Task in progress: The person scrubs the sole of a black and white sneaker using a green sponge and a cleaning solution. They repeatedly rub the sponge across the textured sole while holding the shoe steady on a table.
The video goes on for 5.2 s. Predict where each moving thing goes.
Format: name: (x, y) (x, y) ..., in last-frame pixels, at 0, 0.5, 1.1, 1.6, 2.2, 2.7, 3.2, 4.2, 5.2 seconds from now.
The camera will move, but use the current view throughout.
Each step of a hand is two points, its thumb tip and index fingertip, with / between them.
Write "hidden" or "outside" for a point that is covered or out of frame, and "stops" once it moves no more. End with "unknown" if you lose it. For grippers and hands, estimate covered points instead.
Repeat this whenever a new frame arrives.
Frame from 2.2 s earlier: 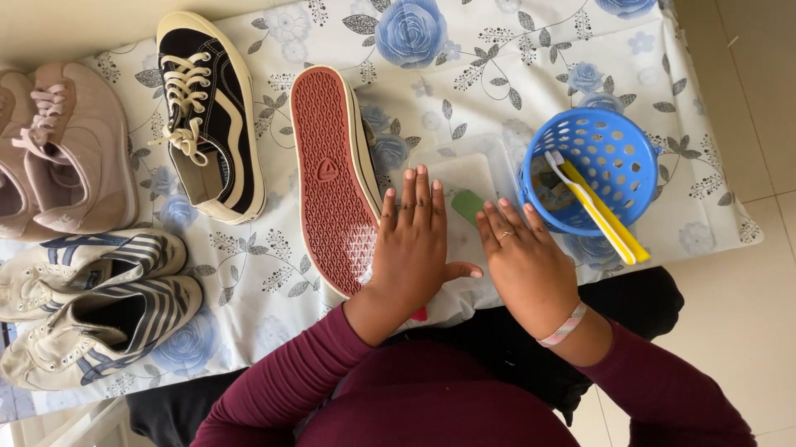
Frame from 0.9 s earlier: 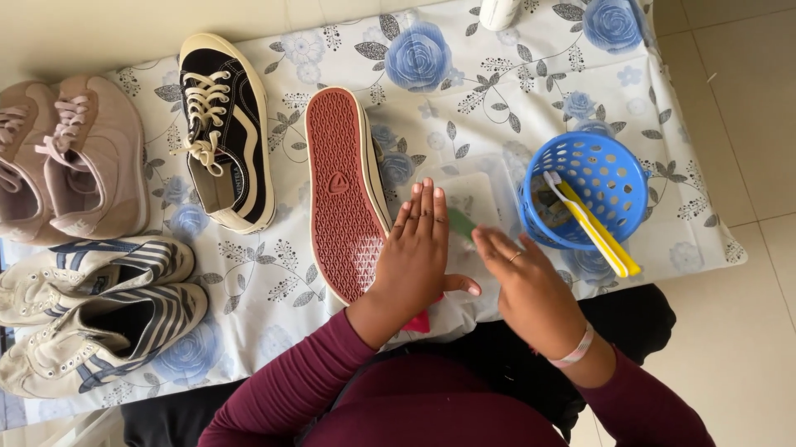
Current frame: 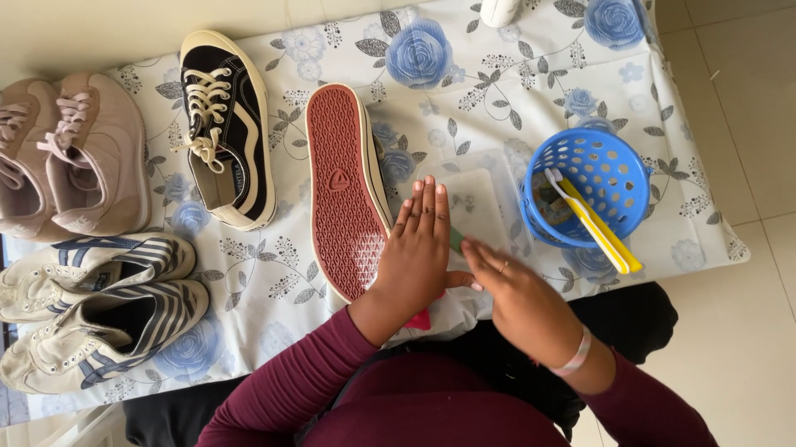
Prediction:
green scrub brush: (459, 242) (459, 238) (438, 230) (382, 239) (370, 253) (373, 250) (373, 256) (373, 254) (374, 246)
left hand: (477, 292)/(439, 190) (479, 293)/(441, 189) (399, 203)/(383, 150) (384, 192)/(380, 154) (385, 188)/(381, 149) (389, 187)/(384, 148) stops
right hand: (502, 285)/(459, 245) (503, 287)/(464, 247) (496, 274)/(449, 238) (431, 272)/(391, 252) (425, 278)/(376, 266) (431, 274)/(381, 263) (426, 279)/(380, 270) (422, 280)/(379, 269) (430, 268)/(382, 258)

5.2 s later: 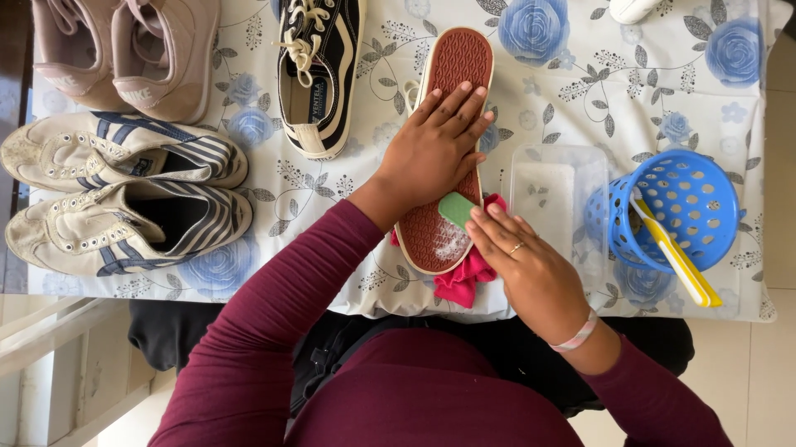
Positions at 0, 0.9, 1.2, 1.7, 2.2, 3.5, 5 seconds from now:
green scrub brush: (459, 211) (474, 228) (457, 216) (457, 210) (457, 212) (456, 240) (452, 220)
right hand: (508, 249)/(468, 226) (534, 267)/(485, 243) (508, 257)/(465, 232) (500, 253)/(464, 227) (501, 251)/(465, 227) (504, 274)/(464, 255) (492, 258)/(461, 238)

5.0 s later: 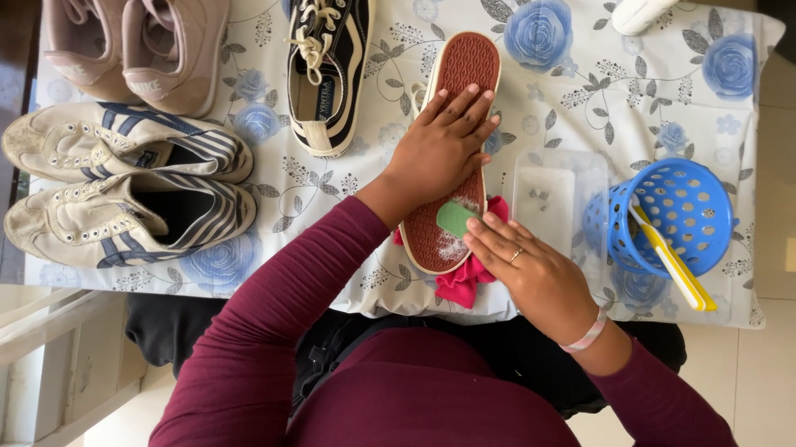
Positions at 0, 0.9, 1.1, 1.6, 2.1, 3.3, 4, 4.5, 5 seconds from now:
green scrub brush: (456, 220) (471, 220) (455, 227) (475, 211) (483, 219) (446, 244) (470, 236) (474, 235) (468, 250)
right hand: (495, 258)/(465, 238) (512, 253)/(479, 233) (493, 263)/(461, 243) (526, 246)/(487, 221) (540, 255)/(495, 232) (489, 280)/(452, 258) (521, 269)/(481, 245) (536, 268)/(485, 250) (517, 285)/(475, 267)

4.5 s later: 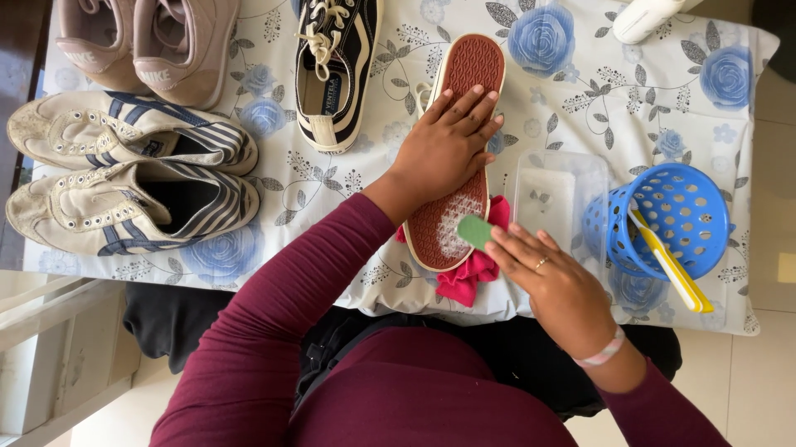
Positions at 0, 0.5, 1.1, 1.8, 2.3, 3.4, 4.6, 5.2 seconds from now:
green scrub brush: (476, 232) (470, 247) (479, 248) (479, 240) (456, 275) (454, 269) (453, 233) (448, 226)
right hand: (537, 266)/(488, 246) (518, 282)/(477, 263) (521, 288)/(486, 263) (509, 290)/(479, 261) (477, 313)/(457, 294) (481, 309)/(460, 288) (489, 280)/(459, 252) (494, 261)/(457, 239)

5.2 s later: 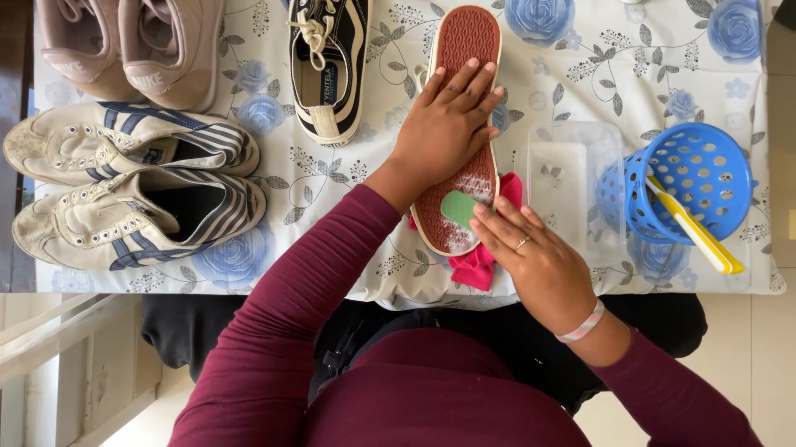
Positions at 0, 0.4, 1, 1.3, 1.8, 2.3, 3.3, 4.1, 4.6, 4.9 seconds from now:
green scrub brush: (461, 210) (475, 209) (475, 203) (462, 222) (451, 224) (450, 224) (459, 247) (461, 256) (436, 226) (459, 248)
right hand: (512, 241)/(472, 221) (529, 237)/(487, 220) (519, 234)/(487, 212) (505, 257)/(471, 239) (515, 250)/(460, 240) (508, 246)/(459, 236) (516, 260)/(469, 255) (525, 262)/(473, 261) (492, 240)/(446, 235) (520, 259)/(469, 255)

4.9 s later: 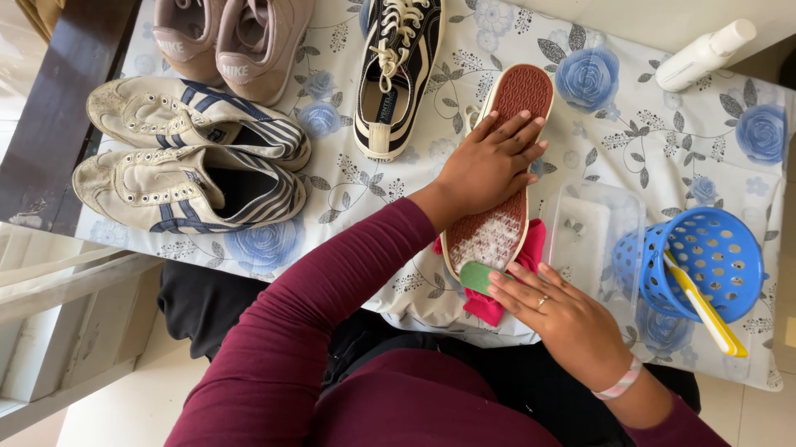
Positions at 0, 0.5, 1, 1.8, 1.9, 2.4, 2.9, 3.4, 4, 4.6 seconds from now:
green scrub brush: (480, 278) (491, 247) (486, 267) (485, 264) (478, 267) (474, 274) (479, 270) (485, 247) (479, 241) (477, 252)
left hand: (536, 177)/(545, 142) (539, 178)/(546, 145) (536, 176)/(545, 145) (538, 177)/(546, 145) (539, 177)/(546, 145) (540, 177)/(546, 145) (539, 177)/(545, 145) (538, 180)/(548, 148) (536, 186)/(554, 156) (534, 185)/(555, 154)
right hand: (536, 300)/(490, 286) (534, 279)/(504, 258) (533, 301)/(496, 280) (535, 297)/(497, 277) (517, 303)/(489, 281) (514, 308)/(485, 287) (519, 306)/(491, 284) (521, 286)/(492, 262) (516, 285)/(486, 257) (530, 290)/(485, 267)

